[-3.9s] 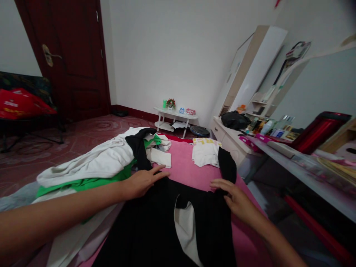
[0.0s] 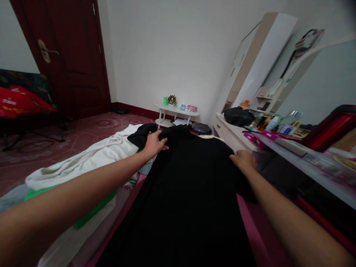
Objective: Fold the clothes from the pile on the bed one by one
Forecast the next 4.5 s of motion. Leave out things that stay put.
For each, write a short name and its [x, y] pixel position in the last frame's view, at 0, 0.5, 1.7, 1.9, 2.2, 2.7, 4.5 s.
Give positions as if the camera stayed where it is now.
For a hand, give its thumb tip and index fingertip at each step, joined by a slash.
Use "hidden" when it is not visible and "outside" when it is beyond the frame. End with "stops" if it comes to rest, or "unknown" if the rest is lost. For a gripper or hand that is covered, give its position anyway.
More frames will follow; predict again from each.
black long-sleeved top: [189, 189] [185, 194] [184, 216] [184, 216] [184, 216] [184, 216] [192, 166]
left hand: [167, 139]/[166, 136] [175, 161]/[175, 153] [126, 232]/[145, 210] [128, 230]/[145, 209] [129, 229]/[145, 208] [130, 229]/[145, 209] [185, 221]/[187, 210]
right hand: [232, 157]/[233, 159] [214, 168]/[219, 162] [224, 215]/[223, 199] [225, 215]/[223, 200] [226, 215]/[224, 202] [226, 215]/[224, 202] [140, 133]/[148, 127]

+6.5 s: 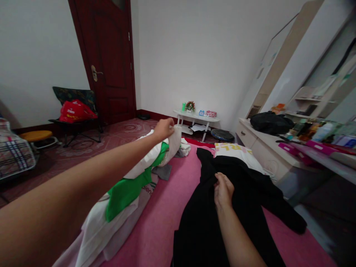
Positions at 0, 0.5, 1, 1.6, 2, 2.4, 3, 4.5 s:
black long-sleeved top: [234, 206] [232, 205] [237, 216] [212, 224] [203, 232] [209, 238] [224, 241] [211, 204]
white sweatshirt: [146, 161] [119, 165] stops
left hand: [170, 132]/[172, 129] [139, 141]/[139, 141] [204, 243]/[201, 214] [152, 208]/[149, 206] [132, 244]/[151, 239] [137, 250]/[155, 243] outside [194, 172]/[188, 163]
right hand: [216, 174]/[218, 175] [211, 174]/[212, 174] [212, 172]/[209, 171] [209, 175]/[207, 174] [222, 214]/[220, 210] outside/[267, 245] [290, 256]/[282, 243] [234, 184]/[230, 179]

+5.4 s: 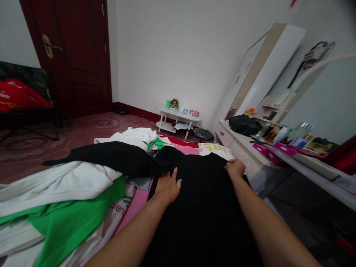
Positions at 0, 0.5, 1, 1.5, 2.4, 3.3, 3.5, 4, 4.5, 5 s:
black long-sleeved top: [199, 199] [194, 201] [189, 219] [192, 241] [186, 228] [228, 266] [221, 245] [194, 242] [223, 238] [215, 220]
left hand: [181, 180]/[176, 168] [180, 179]/[176, 169] [183, 193]/[180, 177] outside/[164, 232] [96, 157]/[104, 144] outside/[203, 247] outside/[128, 241] outside outside outside
right hand: [229, 160]/[227, 158] [190, 171]/[191, 164] [198, 186]/[198, 174] [217, 213]/[216, 196] [179, 208]/[176, 196] [169, 232]/[159, 221] [185, 208]/[177, 197] [202, 179]/[203, 179] [227, 163]/[231, 161] [231, 175]/[228, 172]

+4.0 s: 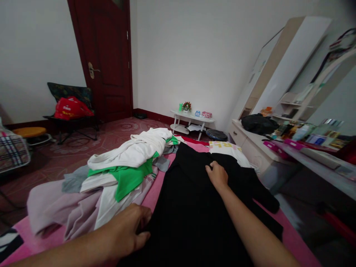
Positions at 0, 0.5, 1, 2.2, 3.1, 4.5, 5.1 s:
black long-sleeved top: [200, 202] [220, 198] [218, 194] [217, 227] [222, 220] [219, 203] [218, 201]
left hand: [146, 236]/[143, 232] [187, 251]/[185, 242] [212, 226]/[205, 229] [190, 188]/[200, 181] [196, 192]/[204, 186] [203, 163]/[201, 151] [202, 157]/[203, 151]
right hand: [209, 166]/[210, 167] [230, 153]/[234, 153] [235, 165]/[233, 163] [201, 184]/[200, 174] [244, 196]/[244, 188] unknown

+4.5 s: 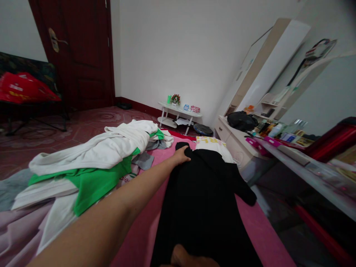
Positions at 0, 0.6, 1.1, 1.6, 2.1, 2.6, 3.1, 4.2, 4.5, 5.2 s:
black long-sleeved top: [203, 200] [202, 197] [211, 192] [210, 197] [208, 192] [201, 192] [176, 202] [188, 196] [190, 195] [185, 203]
left hand: [189, 160]/[187, 147] [188, 153]/[190, 147] [187, 153]/[190, 151] [187, 157]/[187, 153] [181, 204]/[182, 188] [176, 203]/[182, 191] [158, 190]/[160, 179] [186, 191]/[186, 180] [184, 191]/[185, 180] [180, 187]/[188, 178]

